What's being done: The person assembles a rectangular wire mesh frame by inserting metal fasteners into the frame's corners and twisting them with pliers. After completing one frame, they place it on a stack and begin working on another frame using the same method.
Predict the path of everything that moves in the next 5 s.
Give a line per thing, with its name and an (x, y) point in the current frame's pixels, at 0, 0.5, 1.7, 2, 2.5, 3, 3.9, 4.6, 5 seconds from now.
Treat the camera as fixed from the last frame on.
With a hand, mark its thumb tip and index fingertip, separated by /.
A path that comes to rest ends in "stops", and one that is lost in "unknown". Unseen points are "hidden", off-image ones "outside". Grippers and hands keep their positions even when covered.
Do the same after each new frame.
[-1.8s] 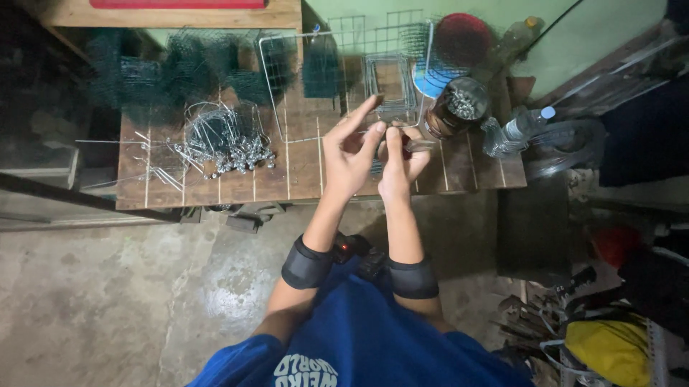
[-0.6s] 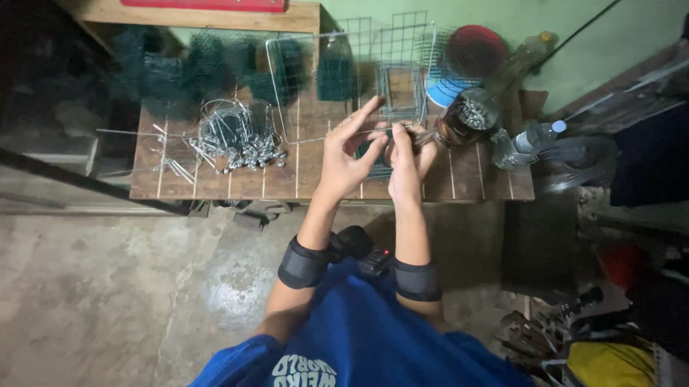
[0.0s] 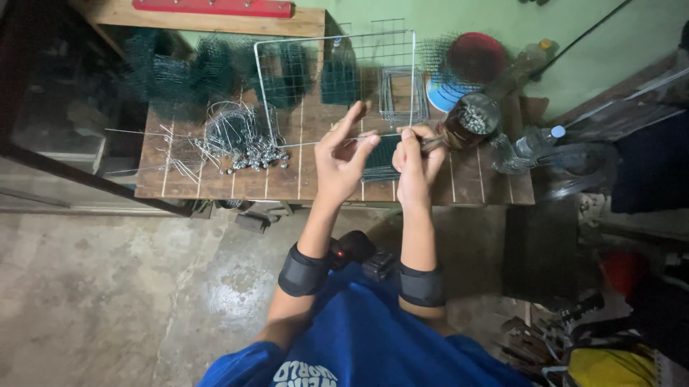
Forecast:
rectangular wire mesh frame: (339, 86) (354, 81) (486, 56) (530, 59) (541, 64) (550, 73) (545, 82) (540, 83) (537, 81)
red-handled needle-nose pliers: (426, 144) (430, 149) (509, 148) (531, 148) (541, 156) (554, 159) (554, 168) (541, 166) (542, 165)
left hand: (376, 139)/(360, 102) (378, 139)/(371, 103) (445, 135)/(447, 95) (465, 137)/(474, 116) (471, 130)/(465, 112) (480, 140)/(478, 117) (491, 153)/(490, 124) (478, 151)/(474, 120) (485, 152)/(474, 120)
right hand: (406, 132)/(403, 135) (411, 138)/(406, 142) (497, 131)/(498, 128) (522, 128)/(520, 129) (524, 136)/(529, 136) (539, 140)/(541, 137) (538, 148)/(540, 143) (524, 146)/(529, 147) (525, 145)/(530, 143)

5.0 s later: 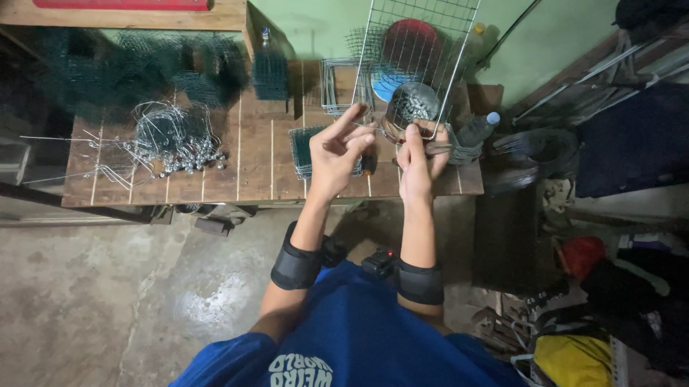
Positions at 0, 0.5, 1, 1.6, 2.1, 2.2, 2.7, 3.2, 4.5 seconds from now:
rectangular wire mesh frame: (410, 60) (396, 64) (400, 61) (400, 61) (401, 60) (401, 61) (400, 62) (398, 63) (385, 63)
red-handled needle-nose pliers: (431, 147) (417, 146) (422, 145) (420, 144) (427, 146) (427, 147) (417, 147) (423, 150) (424, 151)
left hand: (369, 137)/(357, 104) (357, 125)/(343, 102) (354, 125)/(347, 105) (348, 123)/(346, 104) (375, 139)/(366, 105) (374, 137)/(365, 107) (366, 128)/(357, 109) (371, 137)/(365, 107) (374, 142)/(363, 112)
right hand: (411, 128)/(418, 125) (394, 130)/(402, 126) (401, 128)/(407, 125) (401, 127)/(407, 125) (409, 127)/(416, 121) (407, 128)/(414, 122) (396, 130)/(404, 128) (404, 130)/(413, 126) (409, 129)/(405, 117)

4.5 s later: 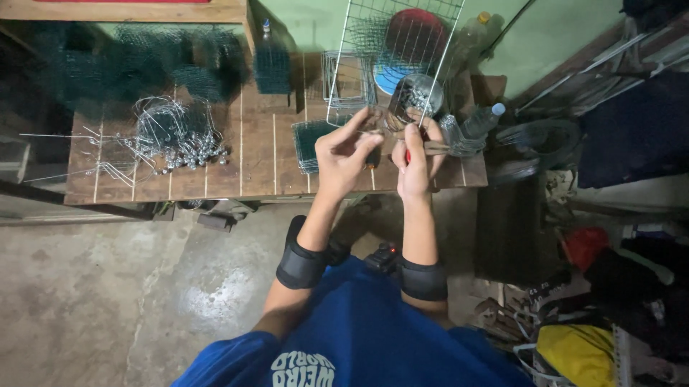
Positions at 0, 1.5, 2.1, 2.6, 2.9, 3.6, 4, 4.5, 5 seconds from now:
left hand: (378, 139)/(367, 108) (388, 131)/(374, 102) (390, 137)/(379, 109) (385, 133)/(377, 112) (385, 135)/(377, 114) (379, 131)/(370, 105) (375, 131)/(366, 98) (379, 139)/(358, 96) (376, 133)/(355, 104)
right hand: (413, 126)/(409, 114) (412, 137)/(437, 111) (413, 143)/(432, 121) (414, 139)/(426, 121) (413, 138)/(425, 126) (415, 132)/(418, 123) (416, 128)/(417, 120) (412, 130)/(416, 124) (399, 134)/(406, 130)

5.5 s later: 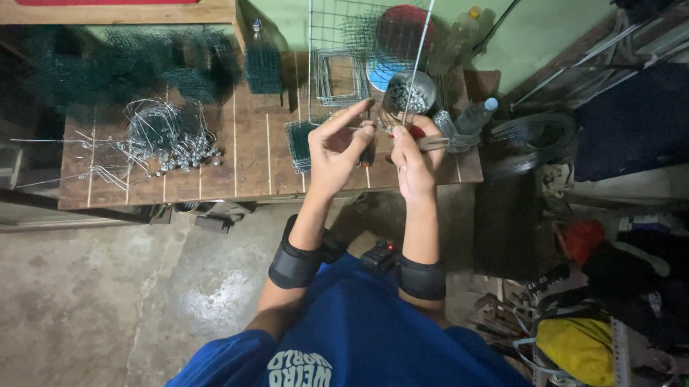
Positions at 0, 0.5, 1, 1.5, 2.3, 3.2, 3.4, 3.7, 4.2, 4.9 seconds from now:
rectangular wire mesh frame: (364, 56) (358, 57) (368, 62) (383, 71) (374, 67) (352, 68) (355, 65) (360, 62) (353, 92) (338, 122)
red-handled needle-nose pliers: (423, 141) (416, 148) (422, 152) (434, 158) (433, 160) (425, 154) (424, 149) (421, 146) (432, 143) (415, 113)
left hand: (368, 129)/(365, 102) (373, 128)/(365, 102) (381, 132)/(374, 106) (393, 142)/(387, 115) (395, 141)/(389, 116) (379, 142)/(371, 117) (378, 140)/(369, 118) (377, 138)/(371, 115) (309, 109)/(273, 75) (268, 110)/(221, 85)
right hand: (400, 130)/(403, 121) (387, 132)/(403, 110) (394, 138)/(410, 115) (404, 148)/(425, 127) (409, 143)/(440, 122) (403, 145)/(419, 122) (396, 137)/(411, 121) (390, 134)/(407, 121) (404, 140)/(413, 127) (397, 95)/(401, 86)

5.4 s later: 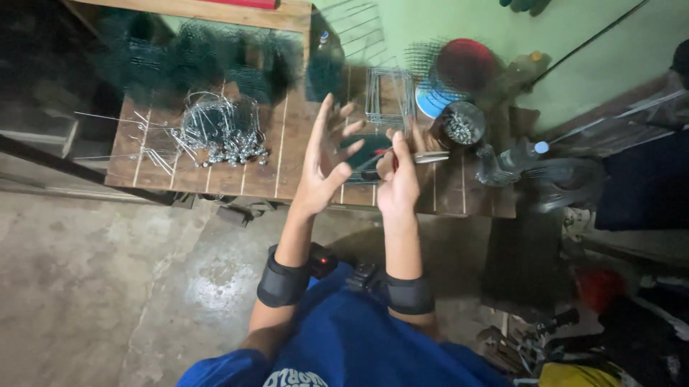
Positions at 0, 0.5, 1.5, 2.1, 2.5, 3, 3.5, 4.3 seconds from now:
rectangular wire mesh frame: (361, 91) (328, 96) (313, 67) (301, 72) (322, 68) (309, 68) (336, 67) (405, 68)
red-handled needle-nose pliers: (413, 158) (384, 137) (362, 129) (347, 137) (350, 139) (343, 134) (374, 135) (421, 136)
left hand: (352, 165)/(326, 102) (278, 114)/(238, 63) (259, 134)/(252, 114) (248, 134)/(243, 120) (256, 111)/(250, 99) (256, 113)/(231, 103) (267, 112)/(269, 79) (358, 140)/(350, 83)
right hand: (400, 137)/(408, 119) (362, 119)/(374, 93) (344, 105)/(351, 93) (328, 111)/(332, 98) (333, 112)/(342, 98) (325, 109)/(331, 97) (362, 105)/(364, 98) (416, 107)/(415, 103)

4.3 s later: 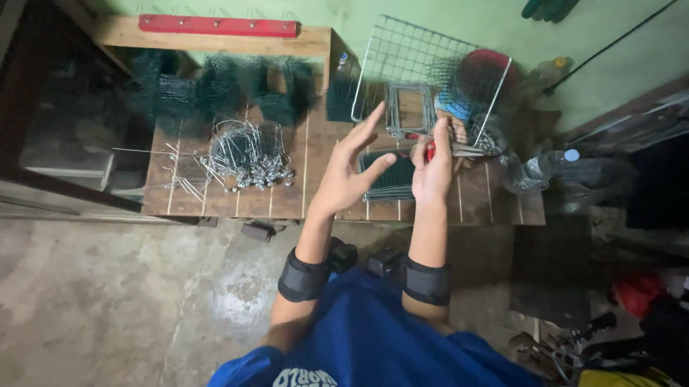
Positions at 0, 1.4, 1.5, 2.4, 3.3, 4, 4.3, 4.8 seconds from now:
rectangular wire mesh frame: (431, 84) (518, 111) (515, 113) (500, 118) (529, 120) (516, 112) (507, 108) (524, 111)
red-handled needle-nose pliers: (450, 149) (537, 180) (535, 181) (521, 181) (544, 173) (554, 178) (559, 180) (569, 180)
left hand: (393, 160)/(382, 106) (493, 163)/(483, 140) (496, 170)/(485, 144) (467, 164)/(462, 162) (469, 157)/(453, 128) (470, 162)/(446, 129) (463, 161)/(439, 128) (448, 153)/(438, 124)
right hand: (444, 122)/(442, 116) (514, 159)/(520, 149) (512, 161)/(519, 150) (491, 169)/(501, 166) (522, 161)/(528, 157) (542, 155)/(548, 144) (549, 155)/(552, 148) (559, 155)/(562, 148)

